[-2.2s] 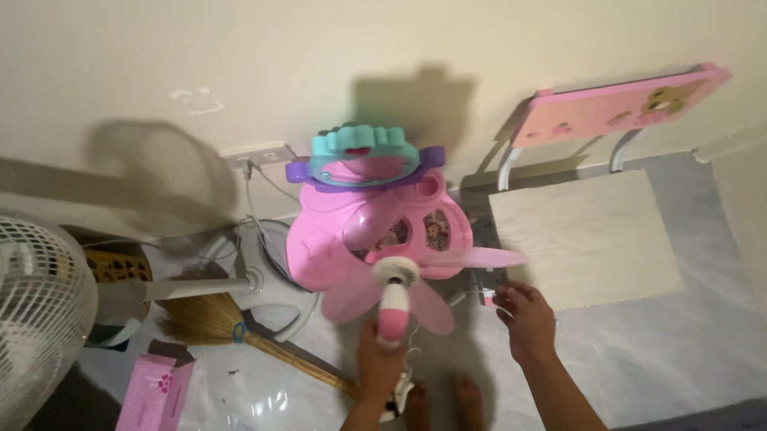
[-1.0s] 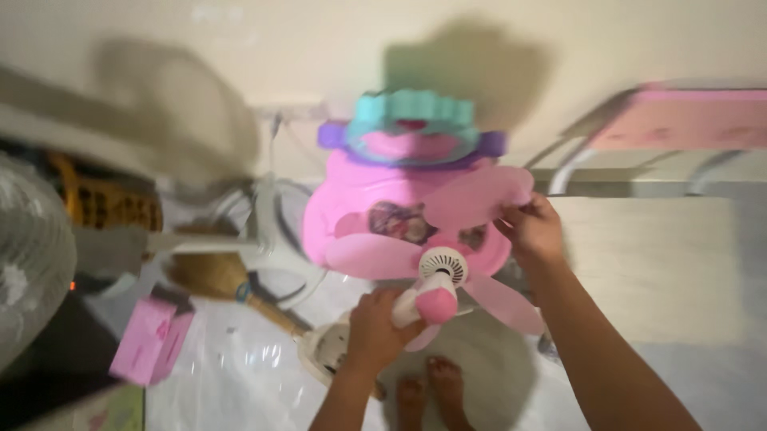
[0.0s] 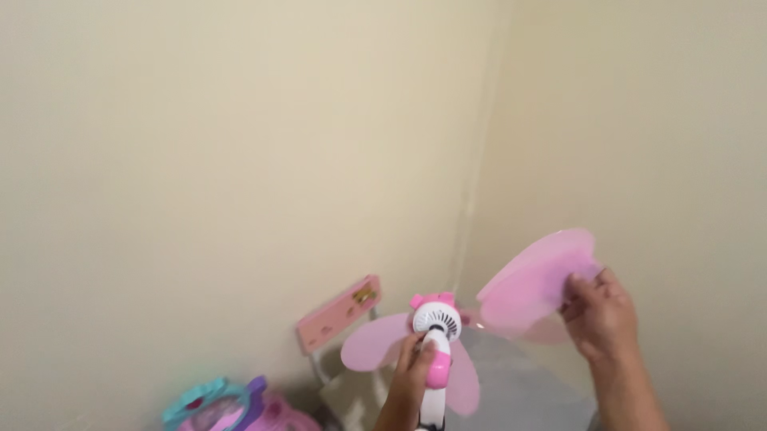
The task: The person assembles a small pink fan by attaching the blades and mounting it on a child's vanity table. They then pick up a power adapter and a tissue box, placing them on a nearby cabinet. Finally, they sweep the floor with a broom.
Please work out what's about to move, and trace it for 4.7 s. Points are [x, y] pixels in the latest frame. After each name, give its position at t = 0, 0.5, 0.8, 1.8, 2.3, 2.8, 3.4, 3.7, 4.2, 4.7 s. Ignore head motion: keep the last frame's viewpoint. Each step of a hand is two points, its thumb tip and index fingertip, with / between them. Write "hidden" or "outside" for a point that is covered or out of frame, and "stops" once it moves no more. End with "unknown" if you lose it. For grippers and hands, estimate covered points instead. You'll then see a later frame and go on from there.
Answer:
small pink and white clip fan: [436, 329] [505, 311] [542, 313] [511, 333] [345, 342] [348, 317] [368, 302] [371, 313] [404, 286] [427, 255]
pink plastic fan blade: [536, 285] [647, 306] [720, 311] [700, 378] [450, 335] [441, 356] [417, 396] [417, 389] [479, 273] [499, 243]
pink plastic fan blade: [536, 266] [594, 266] [635, 266] [598, 271] [427, 268] [448, 324] [432, 372] [421, 378] hidden hidden
left hand: [435, 344]/[429, 328] [523, 319]/[460, 290] [576, 318]/[555, 294] [531, 340]/[505, 327] [364, 353]/[315, 337] [325, 323]/[324, 310] [319, 309]/[352, 298] [366, 318]/[352, 303] [405, 287]/[387, 263] [426, 254]/[409, 242]
right hand: [574, 270]/[572, 257] [610, 263]/[602, 235] [641, 265]/[626, 240] [602, 290]/[579, 269] [456, 293]/[439, 273] [464, 342]/[459, 333] [429, 380]/[423, 376] [433, 379]/[429, 379] [490, 274]/[491, 274] [483, 244]/[479, 247]

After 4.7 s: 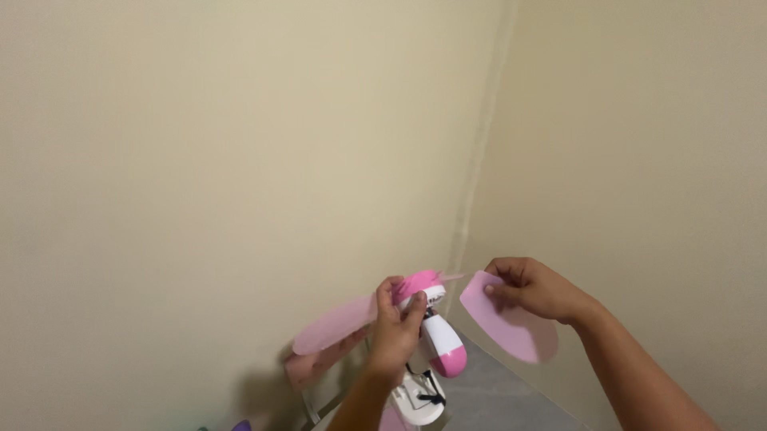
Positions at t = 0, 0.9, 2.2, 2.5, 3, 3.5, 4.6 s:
small pink and white clip fan: [424, 299] [407, 333] [429, 331] [432, 325] [433, 329] [433, 323] [397, 294]
pink plastic fan blade: [509, 318] [455, 329] [506, 351] [541, 323] [543, 306] [555, 292] [461, 238]
left hand: [422, 299]/[405, 282] [408, 319]/[407, 299] [462, 354]/[411, 272] [457, 339]/[407, 271] [452, 332]/[410, 272] [455, 325]/[407, 265] [379, 345]/[370, 317]
right hand: [488, 291]/[484, 293] [412, 293]/[403, 297] [467, 325]/[451, 311] [512, 303]/[492, 292] [503, 309]/[491, 298] [486, 300]/[483, 295] [407, 291]/[407, 282]

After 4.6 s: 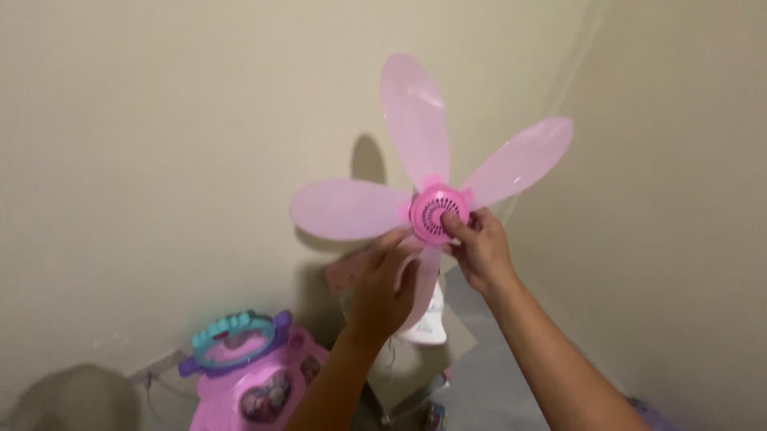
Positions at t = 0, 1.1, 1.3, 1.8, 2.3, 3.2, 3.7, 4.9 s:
small pink and white clip fan: [439, 217] [371, 301] [373, 299] [385, 278] [421, 249] [445, 236] [463, 226] [474, 223]
pink plastic fan blade: [521, 163] [406, 239] [409, 241] [430, 222] [487, 184] [526, 170] [462, 146] [548, 137]
pink plastic fan blade: hidden [436, 350] [432, 368] [435, 296] [483, 282] [515, 285] [399, 288] [517, 262]
left hand: [413, 265]/[407, 236] [373, 314]/[370, 311] [376, 312]/[374, 310] [387, 286]/[386, 289] [422, 262]/[420, 271] [446, 233]/[448, 232] [442, 249]/[447, 239] [411, 275]/[354, 243]
right hand: [449, 216]/[450, 207] [423, 364]/[419, 337] [422, 368]/[422, 359] [434, 286]/[434, 284] [472, 267]/[476, 265] [490, 254]/[498, 254] [453, 251]/[469, 221] [495, 220]/[481, 218]

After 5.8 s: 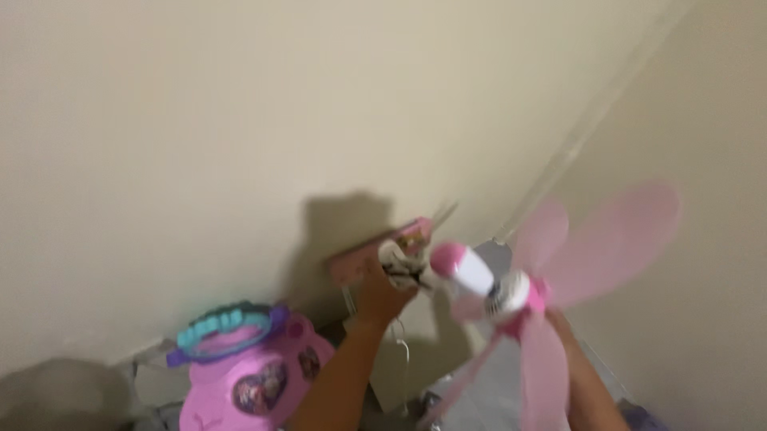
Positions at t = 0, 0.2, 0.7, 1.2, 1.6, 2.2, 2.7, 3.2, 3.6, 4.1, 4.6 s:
small pink and white clip fan: [506, 298] [493, 309] [469, 299] [459, 299] [460, 293] [449, 281] [438, 289] [435, 281] [431, 272] [428, 277] [431, 292]
pink plastic fan blade: [611, 243] [591, 271] [561, 292] [540, 308] [531, 314] [509, 302] [484, 321] [494, 299] [475, 285] [471, 287] hidden
pink plastic fan blade: [543, 374] [523, 359] [471, 341] [445, 335] [424, 341] [403, 326] [394, 339] [396, 331] [391, 315] hidden hidden
left hand: [418, 287]/[380, 246] [410, 283]/[384, 244] [404, 256]/[397, 223] [402, 258]/[401, 222] [400, 237]/[395, 229] [405, 243]/[391, 228] [402, 240]/[389, 230] [401, 241]/[402, 234] [398, 241]/[405, 236] [431, 313]/[425, 289] [292, 348]/[359, 294]
right hand: [519, 283]/[512, 274] [499, 272]/[497, 265] [475, 296]/[481, 290] [465, 297]/[476, 289] [457, 306]/[474, 288] [441, 297]/[450, 279] [432, 304]/[442, 274] [432, 296]/[442, 271] [429, 300]/[426, 290] [452, 304]/[457, 275] [565, 297]/[530, 288]

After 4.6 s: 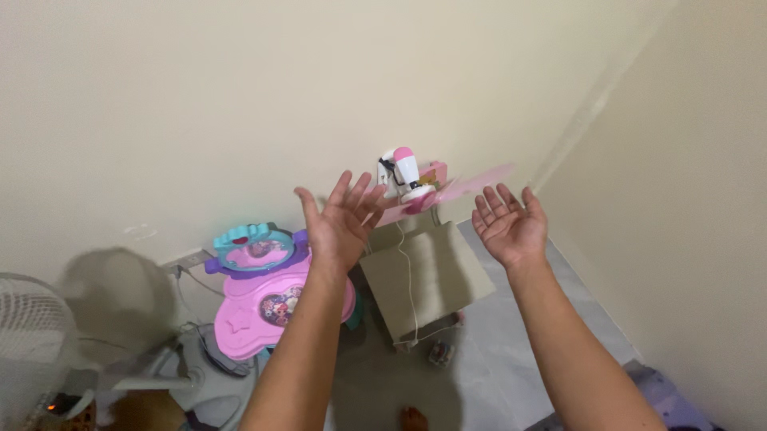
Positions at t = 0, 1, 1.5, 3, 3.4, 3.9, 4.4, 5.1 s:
left hand: [295, 190]/[352, 171] [303, 337]/[344, 323] [347, 326]/[374, 317] [275, 267]/[279, 264] [262, 196]/[264, 189] [243, 129]/[245, 107] [306, 87]/[305, 85] [339, 167]/[330, 155]
right hand: [524, 191]/[498, 188] [475, 337]/[457, 335] [438, 322]/[430, 320] [338, 266]/[335, 256] [291, 263]/[292, 238] [285, 149]/[266, 160] [433, 22]/[425, 21] [488, 176]/[480, 175]

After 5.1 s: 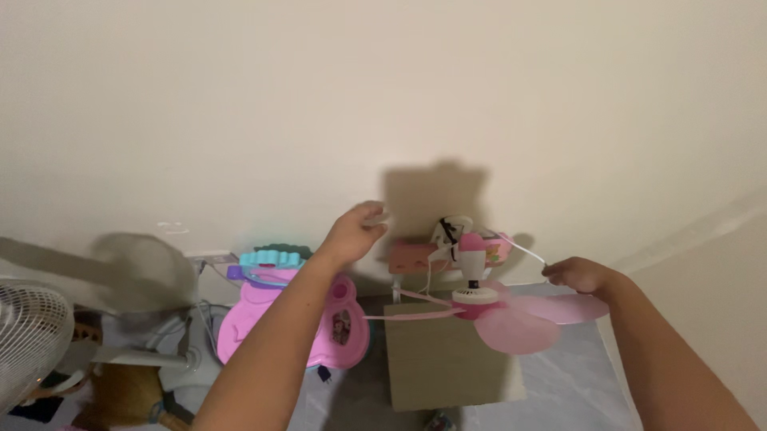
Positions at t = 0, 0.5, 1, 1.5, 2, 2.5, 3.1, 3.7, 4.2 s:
left hand: [384, 226]/[380, 206] [391, 231]/[388, 211] [348, 209]/[391, 216] [215, 306]/[306, 298] [274, 419]/[337, 415] outside [409, 422]/[414, 404] [412, 418]/[419, 405] [409, 415]/[416, 400]
right hand: [554, 280]/[544, 271] [536, 262]/[534, 253] [539, 213]/[523, 203] [460, 343]/[404, 313] outside outside outside [425, 424]/[432, 412] outside

